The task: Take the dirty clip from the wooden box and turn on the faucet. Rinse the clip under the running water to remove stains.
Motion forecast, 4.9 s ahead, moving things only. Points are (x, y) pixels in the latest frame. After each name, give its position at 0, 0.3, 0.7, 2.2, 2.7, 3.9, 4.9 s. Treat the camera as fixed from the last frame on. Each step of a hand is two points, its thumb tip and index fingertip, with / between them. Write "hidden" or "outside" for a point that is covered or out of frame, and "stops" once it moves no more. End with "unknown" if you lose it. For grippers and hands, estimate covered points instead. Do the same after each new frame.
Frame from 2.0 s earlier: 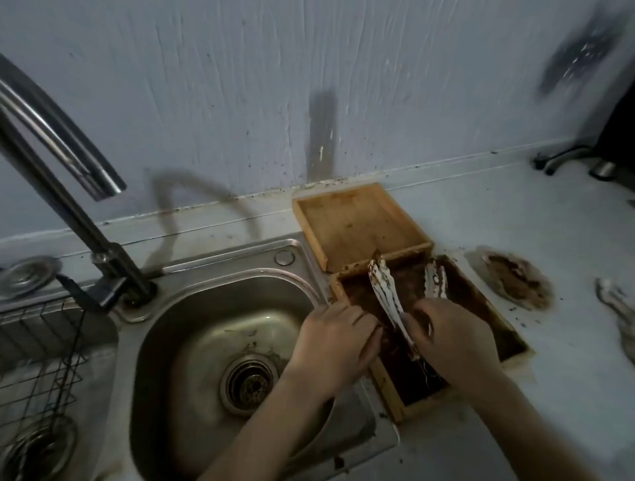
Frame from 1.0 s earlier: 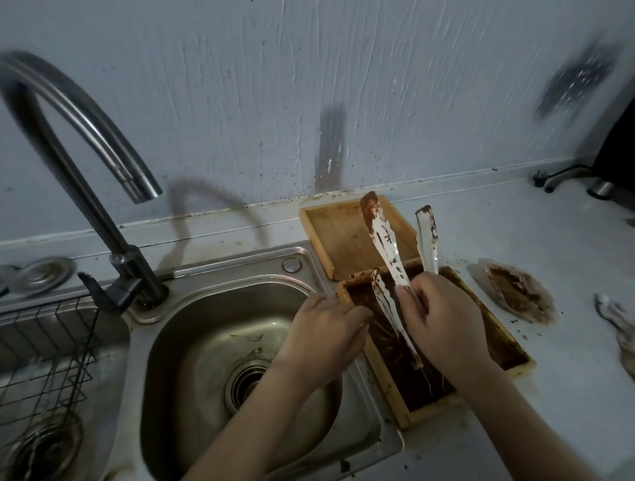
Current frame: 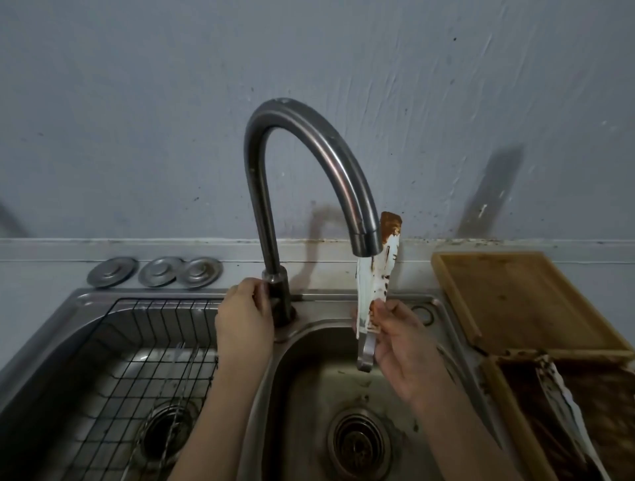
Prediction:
white plastic tongs: (375, 288) (370, 291) (372, 291) (357, 321) (360, 329) (342, 368) (368, 394)
metal faucet lever handle: (250, 300) (251, 303) (256, 306) (251, 317) stops
left hand: (261, 287)/(263, 287) (252, 292)/(258, 284) (246, 298)/(254, 290) (337, 375)/(357, 388) (332, 382)/(353, 406) (345, 376)/(360, 382) (346, 376)/(379, 412)
right hand: (368, 306)/(366, 305) (362, 308)/(363, 310) (364, 308)/(365, 310) (334, 347)/(334, 346) (328, 358)/(328, 355) (351, 365)/(352, 380) (378, 395)/(383, 413)

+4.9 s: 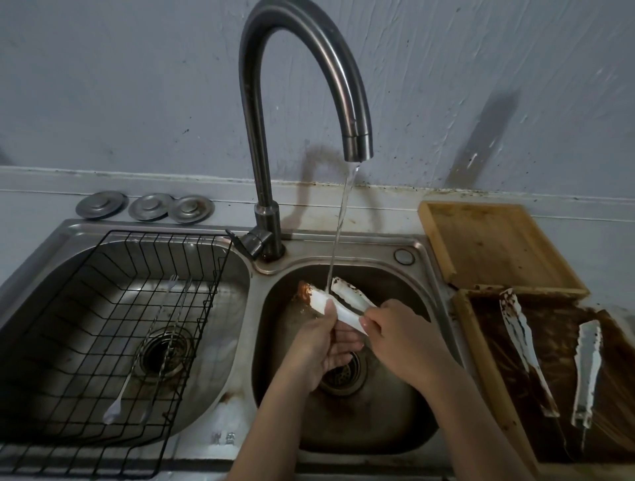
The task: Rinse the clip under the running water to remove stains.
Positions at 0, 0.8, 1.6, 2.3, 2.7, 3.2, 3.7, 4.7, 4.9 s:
white plastic tongs: (349, 313) (372, 320) (370, 326) (365, 311) (362, 305) (384, 314) (393, 305) (366, 307) (369, 309)
left hand: (331, 299)/(358, 328) (342, 303)/(353, 325) (310, 296)/(338, 322) (350, 305)/(347, 297) (320, 291)/(327, 287) (326, 293)/(333, 292) (335, 295)/(340, 289) (310, 299)/(315, 284) (320, 311)/(323, 292)
right hand: (359, 312)/(362, 328) (388, 323)/(399, 351) (384, 339)/(388, 353) (375, 319)/(368, 306) (367, 316)/(362, 306) (402, 315)/(389, 293) (424, 312)/(406, 285) (382, 313)/(381, 274) (376, 314)/(382, 268)

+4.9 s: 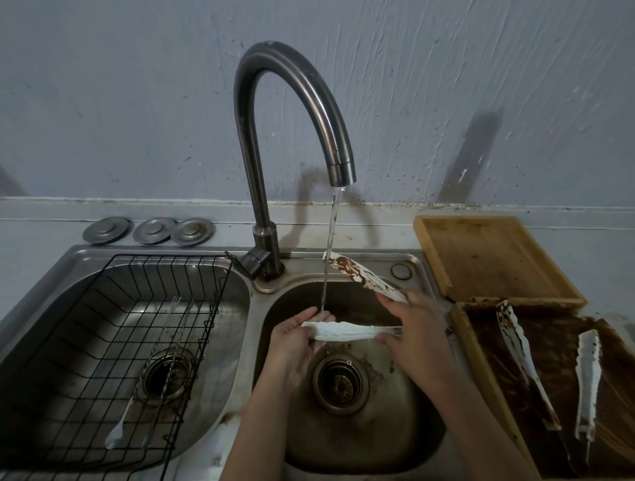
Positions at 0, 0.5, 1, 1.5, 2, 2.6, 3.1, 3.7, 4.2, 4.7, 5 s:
white plastic tongs: (367, 325) (360, 325) (341, 326) (357, 325) (362, 323) (326, 308) (319, 305) (320, 295) (344, 319) (351, 333) (354, 333)
left hand: (319, 328)/(321, 310) (331, 314)/(317, 292) (325, 291)/(326, 284) (326, 282)/(344, 297) (298, 296)/(291, 284) (337, 314)/(343, 313) (332, 313)/(336, 309) (317, 297)/(332, 298) (336, 306)/(341, 311) (335, 314)/(348, 328) (317, 310)/(345, 333)
right hand: (374, 330)/(378, 284) (368, 331)/(378, 285) (346, 340)/(359, 291) (367, 315)/(353, 338) (353, 344)/(389, 289) (340, 323)/(345, 296) (343, 296)/(341, 305) (328, 287)/(333, 296) (351, 312)/(369, 337) (358, 325)/(383, 348) (361, 325)/(380, 346)

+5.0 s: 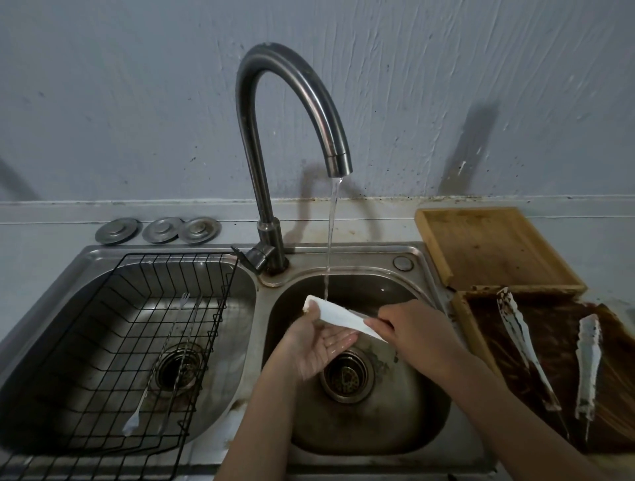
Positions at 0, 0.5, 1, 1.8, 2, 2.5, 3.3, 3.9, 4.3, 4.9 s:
white plastic tongs: (357, 321) (360, 319) (372, 319) (365, 306) (359, 305) (388, 320) (390, 302) (364, 304) (350, 309) (337, 299)
left hand: (321, 301)/(348, 323) (324, 309)/(349, 323) (311, 304)/(323, 310) (342, 290)/(346, 294) (315, 283)/(330, 289) (340, 315)/(331, 294) (335, 303)/(341, 297) (328, 261)/(334, 258) (313, 286)/(322, 286) (305, 279)/(311, 278)
right hand: (363, 313)/(382, 333) (362, 314)/(378, 330) (366, 324)/(377, 316) (368, 322)/(374, 317) (366, 311)/(374, 299) (404, 297)/(405, 306) (412, 289)/(413, 292) (385, 306)/(377, 323) (362, 305)/(364, 310) (348, 280)/(349, 290)

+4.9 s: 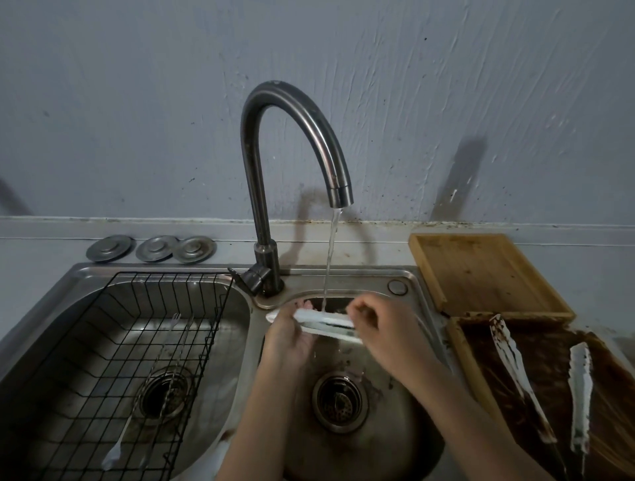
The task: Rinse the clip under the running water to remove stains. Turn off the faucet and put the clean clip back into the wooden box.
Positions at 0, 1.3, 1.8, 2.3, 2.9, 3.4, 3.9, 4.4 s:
white plastic tongs: (333, 323) (315, 310) (326, 304) (340, 337) (359, 294) (344, 356) (400, 290) (461, 261)
metal faucet lever handle: (245, 281) (245, 281) (245, 281) (244, 277) (242, 265) (242, 265) (244, 271) (246, 276)
left hand: (300, 302)/(307, 301) (308, 281)/(309, 285) (304, 286)/(316, 284) (247, 271)/(241, 270) (244, 268)/(233, 263) (243, 269)/(234, 264) (249, 271)/(241, 263) (332, 278)/(303, 261)
right hand: (345, 306)/(346, 315) (314, 324)/(322, 310) (332, 319)/(334, 344) (343, 344)/(342, 374) (353, 310)/(354, 305) (338, 354)/(356, 358) (390, 289)/(404, 293) (455, 260)/(481, 252)

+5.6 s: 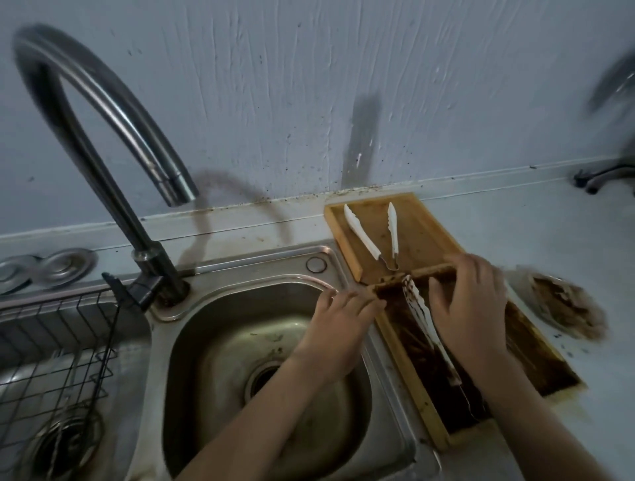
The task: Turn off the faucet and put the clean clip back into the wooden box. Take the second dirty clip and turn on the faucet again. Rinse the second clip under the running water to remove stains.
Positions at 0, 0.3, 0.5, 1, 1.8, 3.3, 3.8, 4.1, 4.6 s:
white plastic tongs: (440, 342) (443, 341) (440, 333) (341, 257) (277, 263) (279, 256) (265, 267) (260, 266) (241, 290)
left hand: (355, 326)/(386, 292) (355, 342)/(393, 317) (354, 343)/(381, 324) (262, 265)/(282, 245) (121, 280)/(129, 274) (122, 295)/(105, 277) (227, 333)/(227, 316) (228, 325)/(224, 321) (219, 332)/(229, 354)
right hand: (432, 280)/(447, 263) (427, 335)/(444, 338) (436, 334)/(442, 337) (327, 263)/(323, 264) (264, 261)/(262, 268) (266, 255)/(266, 255) (248, 267)/(250, 265) (240, 270)/(242, 269) (225, 311)/(219, 308)

